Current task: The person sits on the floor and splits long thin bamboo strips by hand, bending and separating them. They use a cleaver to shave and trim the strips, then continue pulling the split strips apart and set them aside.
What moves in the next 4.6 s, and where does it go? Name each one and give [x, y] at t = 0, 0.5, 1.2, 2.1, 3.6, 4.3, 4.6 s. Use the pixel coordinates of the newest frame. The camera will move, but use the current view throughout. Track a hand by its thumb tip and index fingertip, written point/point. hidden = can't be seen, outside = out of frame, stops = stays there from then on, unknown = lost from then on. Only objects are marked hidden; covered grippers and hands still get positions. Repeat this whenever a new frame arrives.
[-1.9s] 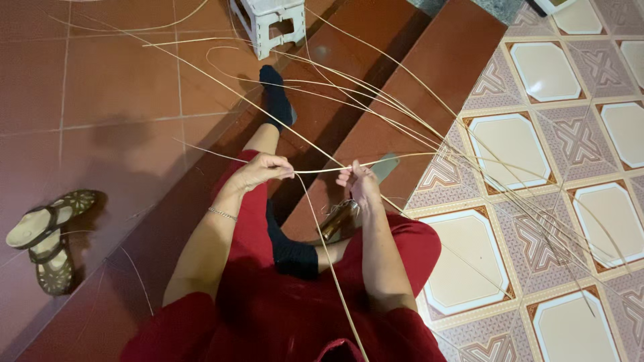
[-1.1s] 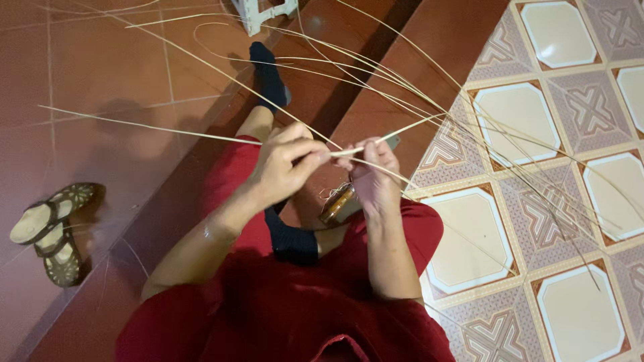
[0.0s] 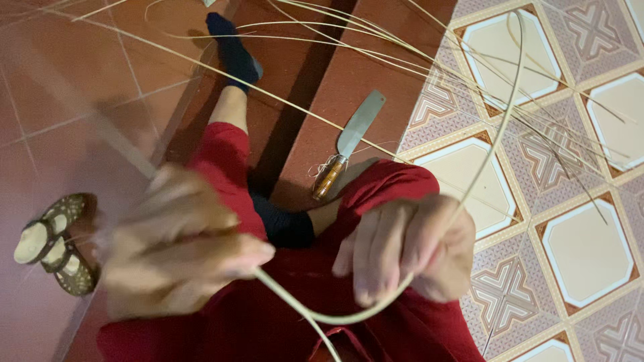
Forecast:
long thin bamboo strip: [307, 314] [299, 229] [271, 158] [277, 137] [281, 150] [295, 160] [294, 163]
left hand: [258, 266]/[263, 250] [282, 221]/[281, 215] [255, 161]/[256, 162] [265, 142]/[266, 139] [260, 154]/[263, 163] [285, 163]/[286, 163] [284, 160]/[287, 168]
right hand: [440, 261]/[417, 263] [407, 141]/[388, 152] [422, 90]/[410, 95] [375, 147]/[355, 125] [333, 131]/[325, 134] [309, 157]/[302, 156] [313, 154]/[307, 156]

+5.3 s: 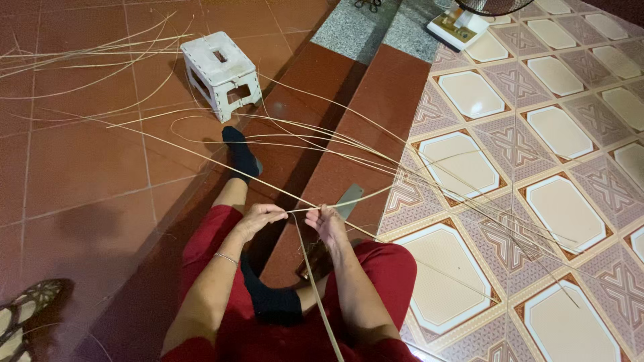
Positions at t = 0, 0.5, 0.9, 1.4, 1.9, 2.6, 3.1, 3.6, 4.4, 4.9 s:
long thin bamboo strip: [297, 210] [308, 201] [332, 185] [382, 259] [310, 256] [315, 227] [309, 206] [304, 202] [286, 184] [292, 175]
left hand: [287, 212]/[290, 213] [305, 203]/[304, 200] [322, 186]/[326, 180] [356, 240]/[348, 239] [321, 271]/[310, 252] [318, 226]/[313, 204] [309, 203]/[304, 187] [300, 210]/[295, 204] [275, 186]/[274, 187] [237, 145]/[230, 133]
right hand: [323, 198]/[317, 201] [319, 199]/[315, 198] [340, 185]/[336, 183] [397, 256]/[390, 249] [398, 258]/[382, 248] [363, 185]/[356, 187] [362, 166]/[358, 169] [349, 167]/[347, 167] [308, 183]/[305, 168] [390, 174]/[384, 176]

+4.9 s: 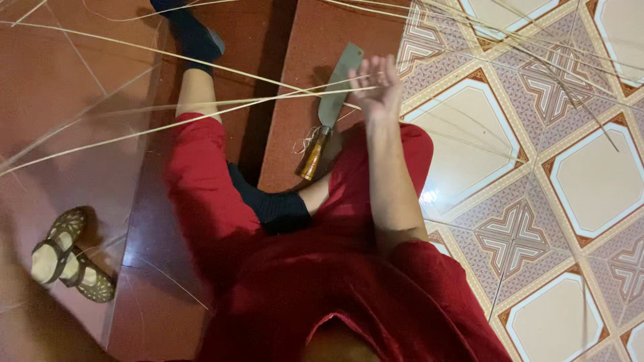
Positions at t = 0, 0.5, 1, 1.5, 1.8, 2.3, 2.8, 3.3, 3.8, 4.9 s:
cleaver with wooden handle: [332, 107] [332, 107] [332, 107] [332, 107] [332, 107] [332, 107] [332, 107] [332, 107] [332, 107] [343, 91]
long thin bamboo strip: [241, 106] [179, 108] [223, 125] [200, 54] [225, 82] [301, 79] [277, 71] [255, 111] [287, 112] [290, 103]
thin split bamboo strip: [151, 109] [180, 172] [121, 174] [131, 68] [127, 96] [147, 135] [127, 114] [104, 91] stops
left hand: [127, 90]/[105, 72] [54, 136]/outside [193, 153]/[185, 139] [28, 124]/outside [219, 102]/[207, 74] [290, 82]/[289, 79] [263, 75]/[269, 69] [238, 114]/[239, 108] [276, 117]/[281, 107] [283, 104]/[284, 99]
right hand: [390, 59]/[382, 63] [316, 71]/[309, 73] [304, 63]/[303, 64] [359, 56]/[356, 50] [262, 87]/[255, 79] [255, 130]/[251, 119] [316, 102]/[324, 102] [360, 74]/[357, 69] [300, 124]/[301, 120] [337, 90]/[340, 86]

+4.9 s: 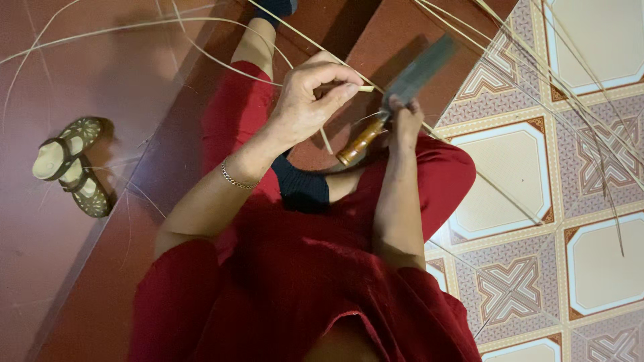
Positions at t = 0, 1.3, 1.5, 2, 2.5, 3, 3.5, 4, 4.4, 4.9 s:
cleaver with wooden handle: [399, 96] [488, 13] [482, 22] [465, 31] [442, 25] [445, 29] [448, 33] [443, 38] [428, 39] [455, 38]
long thin bamboo strip: [362, 88] [405, 79] [413, 80] [390, 69] [384, 31] [402, 31] [405, 39] [405, 47] [403, 52] [391, 44]
left hand: [355, 87]/[358, 82] [400, 97]/[414, 51] [405, 73]/[426, 51] [387, 67]/[389, 49] [383, 30]/[381, 27] [395, 33]/[398, 24] [398, 40]/[402, 33] [399, 48]/[404, 41] [400, 53]/[400, 46] [381, 45]/[385, 39]
right hand: [395, 92]/[399, 89] [486, 30]/[493, 3] [475, 34]/[479, 6] [465, 34]/[461, 3] [484, 43]/[421, 17] [473, 62]/[410, 28] [467, 70]/[409, 35] [460, 79]/[402, 49] [446, 76]/[394, 63] [471, 73]/[406, 38]

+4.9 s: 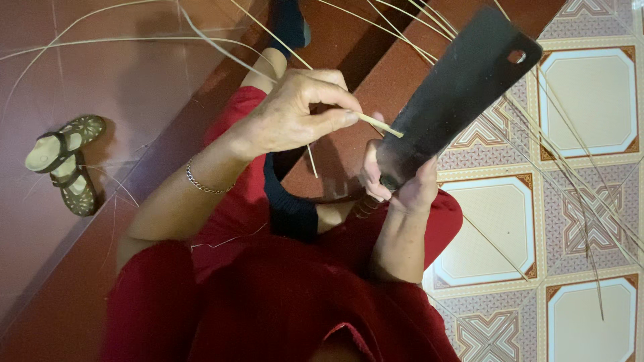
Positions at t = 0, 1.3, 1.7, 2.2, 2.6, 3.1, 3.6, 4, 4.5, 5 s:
cleaver with wooden handle: [431, 121] [437, 125] [427, 127] [398, 123] [427, 122] [401, 118] [408, 117] [384, 115] [345, 164] [356, 189]
long thin bamboo strip: [364, 119] [362, 122] [369, 131] [372, 133] [359, 119] [369, 126] [359, 119] [351, 124] [312, 173] [320, 190]
left hand: [354, 118]/[359, 113] [353, 123]/[358, 119] [358, 133]/[365, 128] [363, 134]/[365, 129] [347, 117]/[350, 116] [359, 123]/[359, 119] [349, 119]/[346, 118] [343, 122]/[344, 121] [307, 161]/[305, 159] [317, 181]/[314, 175]
right hand: [440, 162]/[381, 113] [444, 161]/[376, 117] [434, 167]/[377, 120] [418, 155]/[360, 138] [436, 157]/[379, 114] [422, 148]/[369, 117] [423, 149]/[367, 111] [405, 143]/[354, 117] [384, 200]/[318, 200] [393, 234]/[329, 215]

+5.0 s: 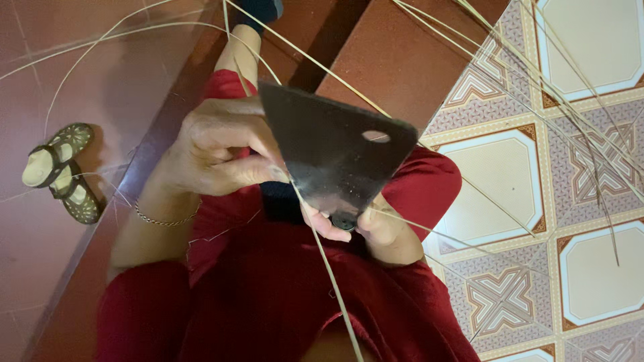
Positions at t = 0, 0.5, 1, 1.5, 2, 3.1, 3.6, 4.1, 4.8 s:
cleaver with wooden handle: [332, 176] [420, 104] [402, 70] [396, 68] [398, 89] [353, 83] [359, 92] [373, 86] [366, 116]
long thin bamboo strip: [292, 183] [318, 142] [305, 98] [307, 93] [310, 89] [300, 95] [281, 86] [320, 61] [320, 163]
left hand: [287, 176]/[282, 169] [301, 143]/[285, 143] [284, 103]/[286, 101] [287, 100]/[294, 97] [300, 92]/[300, 88] [288, 96]/[293, 96] [273, 90]/[277, 89] [312, 63]/[310, 60] [304, 162]/[302, 162]
right hand: [372, 220]/[310, 205] [433, 146]/[364, 127] [432, 82]/[380, 61] [421, 67]/[382, 76] [422, 106]/[367, 103] [372, 83]/[335, 87] [382, 81]/[344, 82] [398, 82]/[352, 78] [395, 154]/[320, 165]

